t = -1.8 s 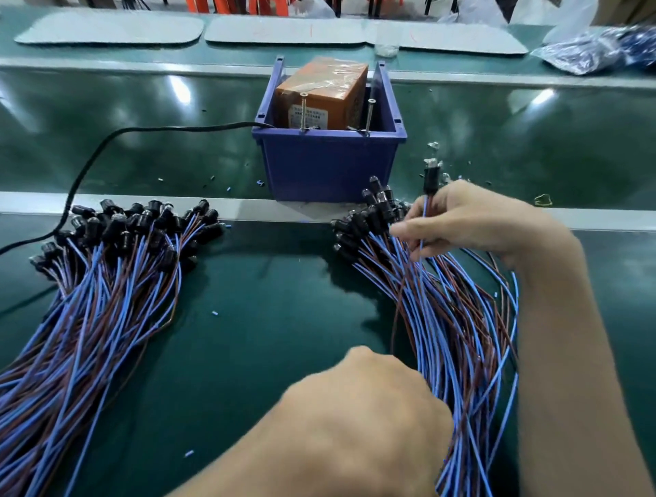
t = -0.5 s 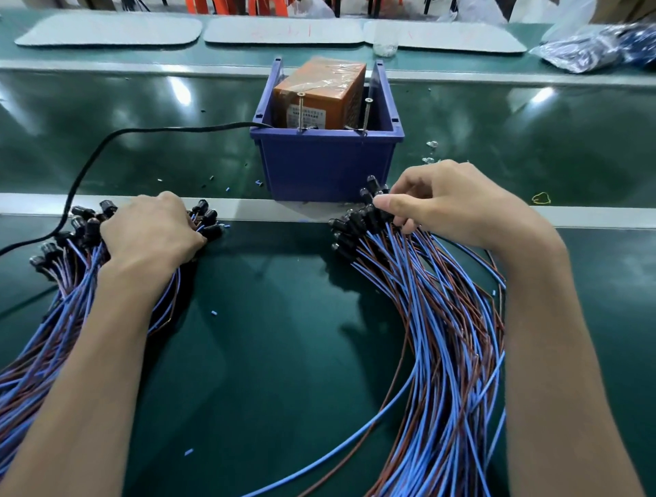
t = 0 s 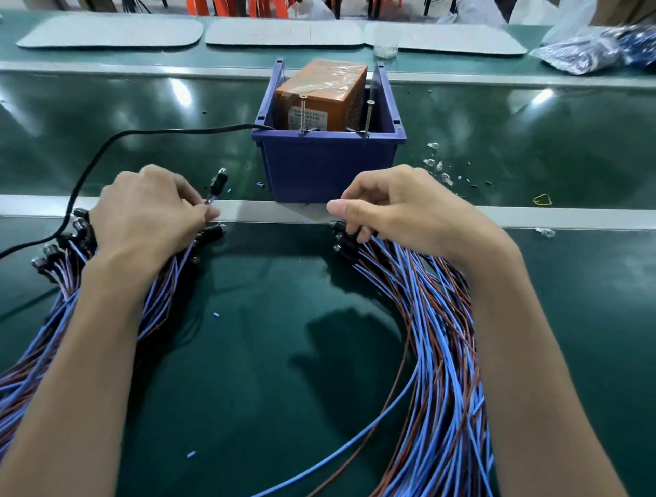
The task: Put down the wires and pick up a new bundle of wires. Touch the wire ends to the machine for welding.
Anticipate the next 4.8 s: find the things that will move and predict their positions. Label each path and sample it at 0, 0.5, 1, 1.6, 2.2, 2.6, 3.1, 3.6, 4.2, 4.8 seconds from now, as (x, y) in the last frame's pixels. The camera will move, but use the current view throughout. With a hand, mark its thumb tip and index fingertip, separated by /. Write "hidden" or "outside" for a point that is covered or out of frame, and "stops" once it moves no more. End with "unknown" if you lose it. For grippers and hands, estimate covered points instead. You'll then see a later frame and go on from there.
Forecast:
small bulb with blue and brown wires: (180, 261) (321, 166) (385, 172) (409, 201) (407, 291) (395, 264) (388, 233) (388, 239) (389, 244) (390, 249)
left hand: (227, 205)/(208, 208) (345, 165)/(327, 162) (327, 175)/(359, 186) (278, 155)/(286, 155) (374, 201)/(376, 208) (327, 170)/(329, 177) (269, 171)/(279, 145) (277, 175)/(292, 157) (289, 177)/(311, 161) (295, 179)/(317, 164)
right hand: (326, 203)/(338, 221) (331, 151)/(316, 162) (459, 75)/(445, 88) (474, 89)/(467, 106) (354, 182)/(356, 192) (384, 142)/(380, 151) (407, 165)/(391, 154) (402, 167)/(382, 157) (400, 164)/(379, 161) (398, 162)/(376, 160)

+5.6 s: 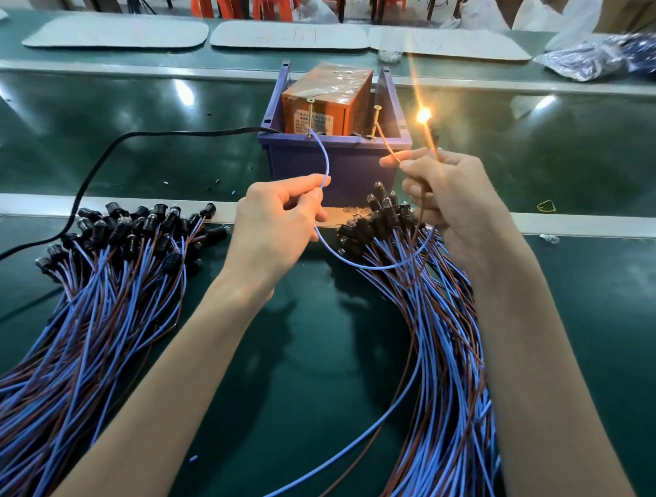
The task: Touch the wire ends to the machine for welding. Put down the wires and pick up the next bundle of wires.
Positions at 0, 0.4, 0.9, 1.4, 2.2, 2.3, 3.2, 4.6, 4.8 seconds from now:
small bulb with blue and brown wires: (398, 264) (402, 287) (386, 257) (393, 215) (420, 310) (420, 310) hidden hidden hidden
small bulb with blue and brown wires: hidden hidden hidden hidden hidden hidden (288, 302) (383, 232) (399, 292)
left hand: (311, 186)/(329, 170) (353, 190)/(364, 188) (315, 253)/(295, 161) (387, 217)/(382, 270) (448, 464)/(377, 415) (384, 355)/(321, 335) (343, 130)/(325, 138) (263, 148)/(270, 140) (340, 190)/(349, 187)
right hand: (402, 168)/(381, 165) (364, 162)/(344, 188) (459, 84)/(388, 140) (433, 139)/(434, 152) (391, 254)/(413, 251) (391, 249)/(415, 252) (319, 244)/(304, 207) (396, 147)/(387, 181) (372, 170)/(365, 188)

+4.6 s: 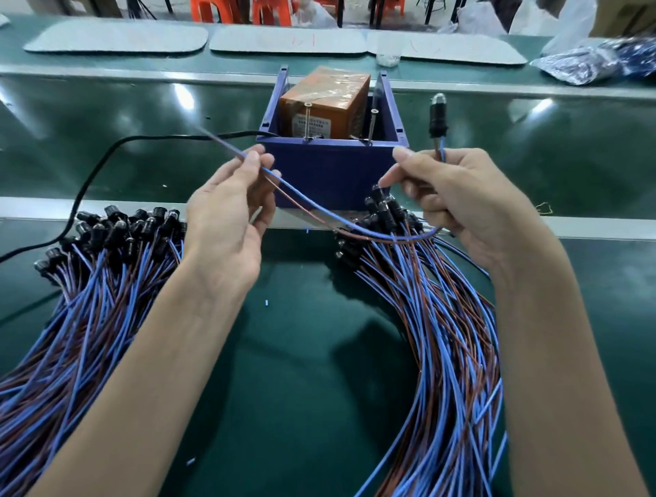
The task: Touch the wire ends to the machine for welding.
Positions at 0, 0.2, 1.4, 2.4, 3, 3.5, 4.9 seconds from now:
small bulb with blue and brown wires: (379, 236) (395, 295) (389, 257) (393, 253) (400, 247) (399, 259) (405, 261)
left hand: (260, 153)/(267, 145) (336, 194)/(345, 191) (278, 176)/(275, 156) (287, 184)/(289, 167) (285, 192)/(288, 169) (291, 194)/(300, 173) (310, 192)/(322, 175)
right hand: (392, 151)/(383, 185) (368, 174)/(361, 192) (417, 158)/(396, 161) (411, 155)/(411, 150) (420, 152)/(419, 149) (397, 164)/(385, 159) (404, 162)/(398, 158)

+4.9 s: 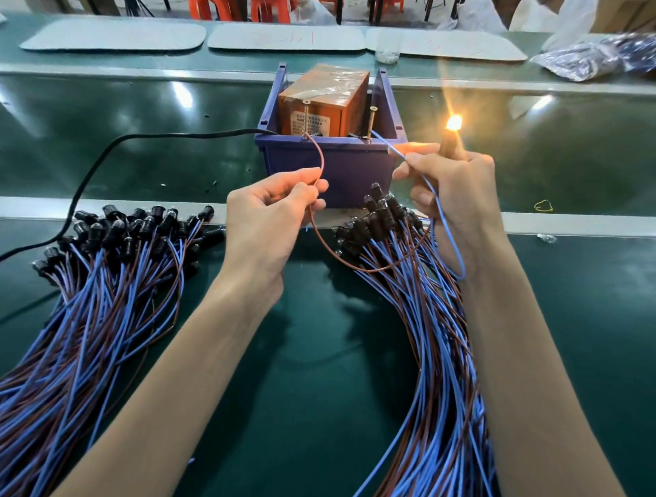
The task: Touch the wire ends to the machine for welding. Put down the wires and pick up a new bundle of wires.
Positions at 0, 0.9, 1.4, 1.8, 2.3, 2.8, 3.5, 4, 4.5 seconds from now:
small bulb with blue and brown wires: (405, 258) (408, 274) (365, 270) (365, 251) (362, 223) (427, 300) hidden hidden hidden
small bulb with blue and brown wires: hidden hidden hidden hidden hidden hidden hidden (185, 270) (367, 190)
left hand: (309, 188)/(322, 171) (344, 194)/(358, 181) (284, 176)/(294, 154) (327, 205)/(333, 158) (379, 222)/(348, 260) (431, 446)/(384, 413) (191, 270)/(161, 274) (213, 216)/(199, 223) (358, 169)/(358, 216)
right hand: (404, 158)/(397, 154) (399, 147)/(383, 143) (418, 104)/(374, 170) (408, 114)/(398, 155) (457, 103)/(432, 114) (383, 190)/(385, 210) (379, 183)/(407, 212) (344, 162)/(354, 203) (354, 134)/(340, 168)

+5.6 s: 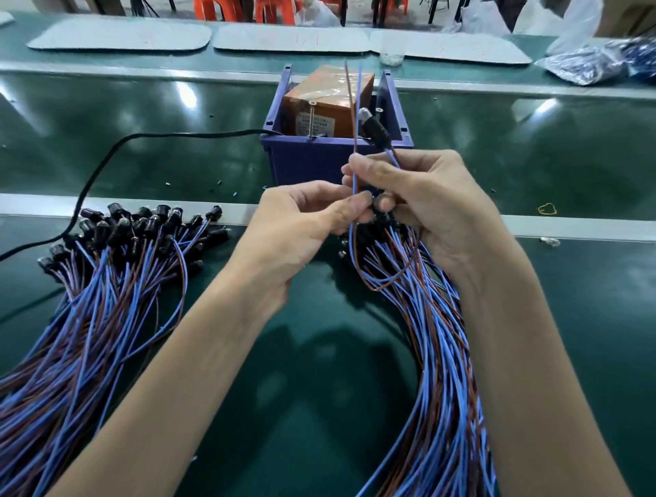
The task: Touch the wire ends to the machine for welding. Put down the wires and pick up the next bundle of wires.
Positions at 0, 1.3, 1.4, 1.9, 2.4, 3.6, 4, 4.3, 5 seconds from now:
small bulb with blue and brown wires: (387, 285) (396, 239) (397, 239) (395, 239) (395, 245) (395, 258) (380, 285) (385, 260) (405, 322)
left hand: (368, 198)/(368, 200) (281, 186)/(300, 167) (282, 186)/(299, 169) (278, 190)/(299, 176) (289, 195)/(315, 184) (305, 200)/(328, 197) (325, 195)/(332, 185) (298, 222)/(308, 218) (436, 416)/(368, 407)
right hand: (348, 163)/(348, 173) (410, 176)/(394, 163) (409, 174)/(393, 164) (404, 174)/(387, 168) (397, 165)/(382, 169) (388, 167)/(377, 175) (366, 154)/(342, 192) (445, 110)/(402, 164) (384, 238)/(398, 238)

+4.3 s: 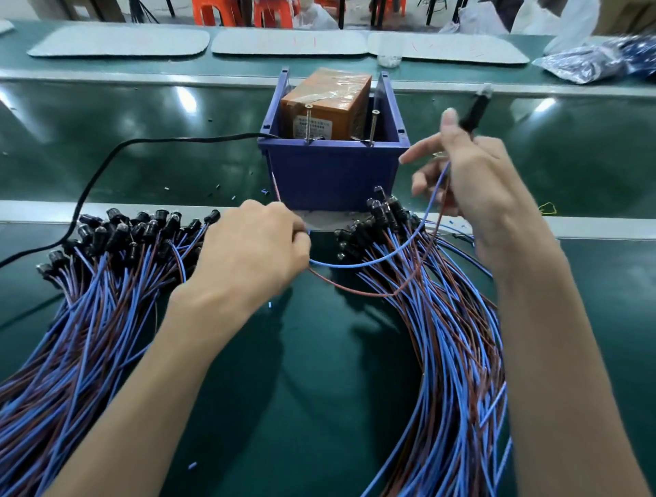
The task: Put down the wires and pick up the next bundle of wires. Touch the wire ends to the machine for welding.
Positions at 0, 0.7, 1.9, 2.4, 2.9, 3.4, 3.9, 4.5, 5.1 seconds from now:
small bulb with blue and brown wires: (384, 261) (405, 324) hidden hidden hidden hidden hidden hidden hidden
small bulb with blue and brown wires: hidden hidden (241, 278) (353, 178) (383, 209) (401, 260) (398, 280) (396, 241) (405, 242)
left hand: (296, 225)/(306, 220) (438, 418)/(368, 410) (289, 216)/(288, 225) (381, 182)/(400, 219) (261, 164)/(285, 153) (346, 186)/(352, 199) (361, 203)/(344, 212) (286, 161)/(308, 147) (278, 173)/(289, 155)
right hand: (441, 111)/(400, 165) (383, 240)/(397, 239) (304, 179)/(307, 235) (396, 116)/(372, 153) (419, 135)/(399, 119) (371, 148)/(370, 167) (339, 188)/(347, 194) (401, 133)/(405, 130) (415, 165)/(406, 148)

